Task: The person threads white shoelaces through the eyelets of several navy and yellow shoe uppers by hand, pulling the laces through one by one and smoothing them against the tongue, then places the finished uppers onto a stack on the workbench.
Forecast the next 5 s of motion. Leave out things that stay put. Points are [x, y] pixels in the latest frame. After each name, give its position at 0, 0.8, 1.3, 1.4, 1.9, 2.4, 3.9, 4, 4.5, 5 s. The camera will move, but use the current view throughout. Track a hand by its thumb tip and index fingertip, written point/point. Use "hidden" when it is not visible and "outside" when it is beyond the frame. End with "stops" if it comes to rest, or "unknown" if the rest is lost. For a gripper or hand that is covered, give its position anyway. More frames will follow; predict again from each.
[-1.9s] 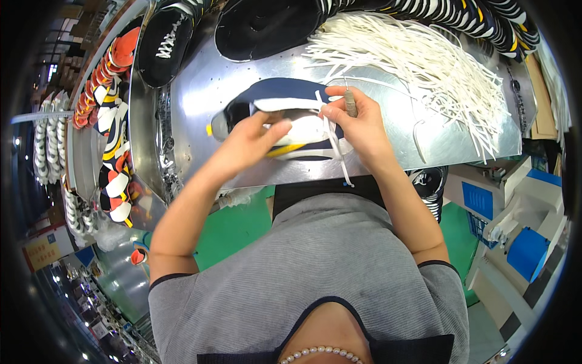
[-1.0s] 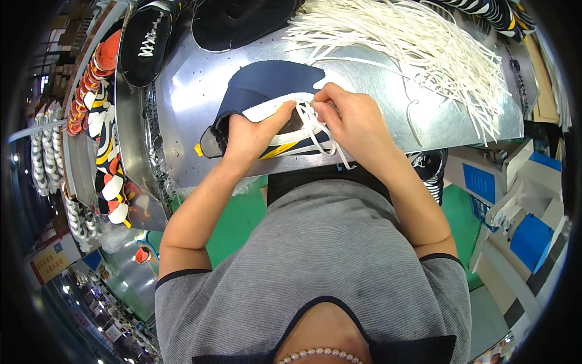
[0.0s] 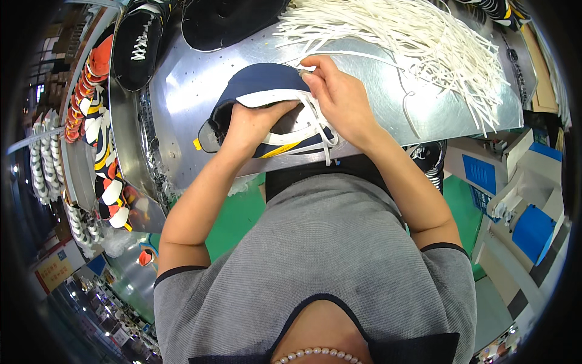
navy and yellow shoe upper: [276, 111] [278, 115] [279, 112] [279, 112] [278, 112] [284, 113] [286, 122] [286, 120] [295, 125] [287, 129]
white shoelace: [318, 123] [324, 128] [325, 123] [326, 123] [321, 120] [319, 119] [314, 144] [316, 143] [336, 108] [312, 138]
lacing hook tool: [305, 72] [312, 65] [314, 65] [315, 63] [321, 59] [325, 134] [322, 122] [326, 123] [440, 22] [328, 110]
left hand: [295, 103]/[286, 91] [302, 127]/[303, 123] [302, 99]/[298, 84] [303, 108]/[302, 96] [284, 149]/[281, 144] [299, 128]/[283, 117] [306, 150]/[296, 149] [307, 150]/[297, 149] [309, 159]/[301, 151] [302, 123]/[287, 106]
right hand: [305, 78]/[308, 69] [309, 72]/[316, 62] [311, 72]/[318, 60] [312, 70]/[320, 58] [317, 65]/[326, 55] [327, 137]/[331, 133] [314, 129]/[312, 122] [317, 132]/[313, 124] [379, 30]/[372, 19] [302, 117]/[307, 100]

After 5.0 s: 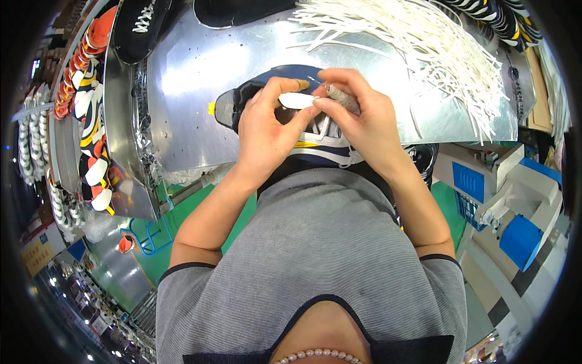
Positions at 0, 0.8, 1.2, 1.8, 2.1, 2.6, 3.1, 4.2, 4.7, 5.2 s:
navy and yellow shoe upper: [296, 114] [298, 103] [310, 110] [317, 104] [316, 76] [302, 57] [287, 45] [317, 63] [317, 73] [315, 72]
white shoelace: [323, 126] [313, 114] [347, 122] [344, 113] [348, 90] [336, 69] [324, 57] [348, 90] [347, 70] [351, 69]
lacing hook tool: [342, 98] [365, 121] [376, 131] [379, 127] [367, 148] [362, 90] [396, 101] [362, 158] [373, 72] [366, 93]
left hand: [310, 110]/[297, 91] [300, 110]/[298, 83] [313, 103]/[307, 79] [319, 154]/[320, 111] [321, 100]/[311, 90] [321, 94]/[313, 87] [310, 91]/[305, 82] [323, 85]/[330, 67] [334, 98]/[323, 76] [335, 93]/[320, 77]
right hand: [315, 103]/[321, 86] [316, 106]/[319, 96] [371, 140]/[374, 127] [365, 138]/[377, 127] [363, 154]/[367, 145] [341, 94]/[333, 92] [371, 100]/[349, 101] [339, 162]/[337, 154] [349, 65]/[348, 58] [364, 97]/[373, 85]

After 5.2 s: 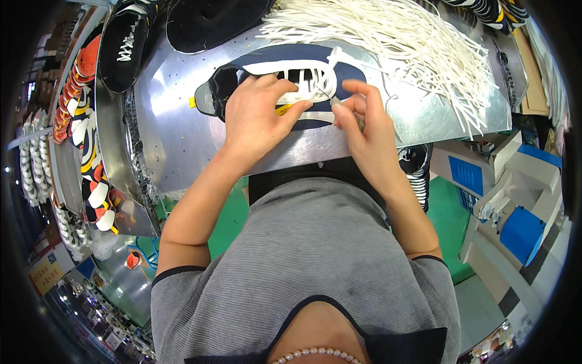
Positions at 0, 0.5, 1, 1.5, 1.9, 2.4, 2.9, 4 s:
navy and yellow shoe upper: [284, 87] [282, 86] [285, 96] [259, 100] [250, 95] [249, 93] [267, 106] [261, 113]
white shoelace: [320, 80] [317, 81] [310, 96] [288, 118] [276, 106] [278, 114] [287, 117] [284, 110]
lacing hook tool: [336, 103] [330, 115] [340, 124] [316, 102] [305, 111] [285, 95] hidden [306, 72]
left hand: [306, 107]/[290, 92] [305, 109]/[290, 98] [301, 121]/[295, 118] [283, 130]/[281, 122] [267, 126]/[264, 126] [268, 121]/[265, 119] [283, 134]/[278, 130] [253, 92]/[250, 76]
right hand: [334, 108]/[343, 94] [329, 119]/[334, 118] [335, 132]/[343, 122] [314, 107]/[297, 92] [292, 119]/[290, 102] [287, 98]/[280, 87] unknown

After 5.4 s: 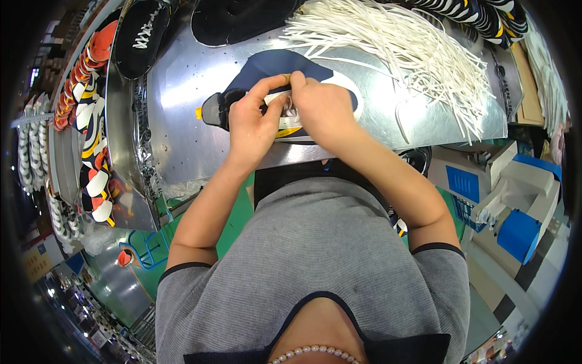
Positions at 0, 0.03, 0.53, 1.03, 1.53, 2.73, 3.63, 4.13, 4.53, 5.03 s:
navy and yellow shoe upper: [280, 98] [279, 99] [283, 94] [280, 97] [281, 99] [296, 99] [291, 92] [291, 90] [294, 86] [303, 94]
white shoelace: [291, 111] [293, 112] [298, 106] [301, 106] [311, 104] [311, 97] [311, 90] [312, 88] [309, 85] [323, 94]
lacing hook tool: hidden hidden [322, 97] [334, 104] [347, 92] [332, 102] [340, 110] [322, 121] [311, 114] [344, 63]
left hand: [282, 98]/[284, 81] [281, 96]/[284, 79] [277, 92]/[281, 73] [277, 88]/[281, 70] [291, 94]/[281, 65] [300, 91]/[294, 64] [293, 117]/[288, 102] [300, 113]/[288, 102] [304, 125]/[299, 112] [302, 129]/[297, 109]
right hand: [300, 100]/[304, 89] [302, 99]/[306, 88] [307, 102]/[323, 102] [314, 104]/[327, 110] [326, 92]/[326, 93] [316, 106]/[312, 92] [310, 110]/[309, 113] [319, 125]/[327, 120] [308, 115]/[314, 115] [339, 66]/[343, 62]

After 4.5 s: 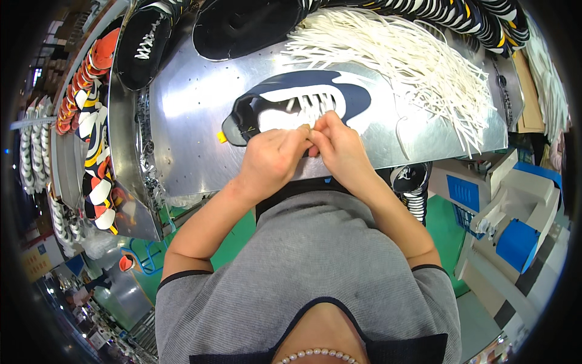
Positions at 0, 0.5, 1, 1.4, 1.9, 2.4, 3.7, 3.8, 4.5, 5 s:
navy and yellow shoe upper: [296, 109] [305, 117] [299, 122] [265, 141] [125, 79] [141, 45] stops
white shoelace: [312, 107] [325, 116] [320, 121] [294, 149] [133, 82] [146, 43] stops
lacing hook tool: [314, 133] [347, 81] [336, 102] [331, 122] [304, 71] [307, 82] [353, 121] [325, 124] [323, 113] [322, 120]
navy and yellow shoe upper: [246, 27] [246, 27] [246, 27] [246, 27] [246, 27] [246, 27] [269, 115] [263, 122] [267, 117] [262, 119]
white shoelace: hidden hidden hidden hidden hidden hidden [334, 151] [306, 136] [314, 146] [307, 146]
left hand: [306, 144]/[301, 132] [304, 148]/[300, 129] [288, 138]/[287, 116] [266, 192]/[246, 168] [158, 62]/[157, 56] [219, 43]/[205, 42] [267, 108]/[257, 92] [273, 118]/[258, 108] [286, 110]/[299, 112] [287, 114]/[285, 100]
right hand: [310, 134]/[317, 133] [342, 85]/[345, 80] [335, 108]/[340, 105] [315, 131]/[316, 129] [306, 78]/[305, 70] [307, 88]/[307, 80] [334, 127]/[329, 131] [306, 124]/[302, 125] [300, 116]/[302, 121] [311, 125]/[315, 113]

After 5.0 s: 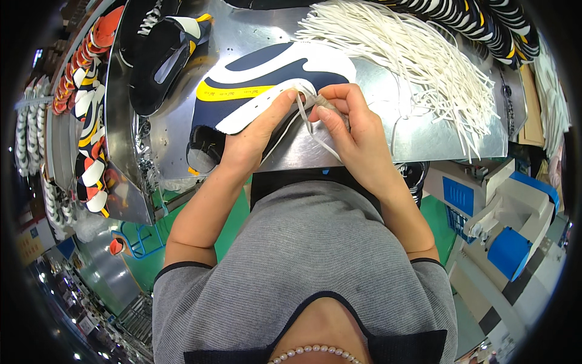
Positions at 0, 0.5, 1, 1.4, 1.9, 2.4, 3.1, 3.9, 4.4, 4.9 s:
lacing hook tool: [331, 108] [315, 102] [339, 83] [347, 76] [313, 144] [361, 121] [340, 70] [336, 123] [321, 124] [427, 101]
navy and yellow shoe upper: [268, 102] [267, 127] [251, 108] [249, 99] [221, 28] [276, 109] [282, 109] [278, 110] [286, 115] [267, 106]
white shoelace: [313, 133] [315, 149] [321, 146] [317, 144] [259, 92] [334, 136] [318, 105] [306, 93] [316, 100] [318, 114]
left hand: [294, 99]/[293, 84] [304, 119]/[307, 101] [274, 108]/[270, 94] [259, 122]/[254, 110] [184, 72]/[172, 63] [274, 129]/[269, 115] [301, 112]/[295, 111] [305, 112]/[292, 111] [302, 130]/[303, 115] [277, 139]/[285, 133]
right hand: [319, 112]/[324, 100] [312, 105]/[321, 98] [305, 100]/[325, 76] [318, 75]/[330, 64] [307, 151]/[306, 145] [337, 127]/[335, 120] [321, 72]/[325, 58] [330, 118]/[335, 111] [323, 131]/[331, 127] [404, 92]/[407, 83]

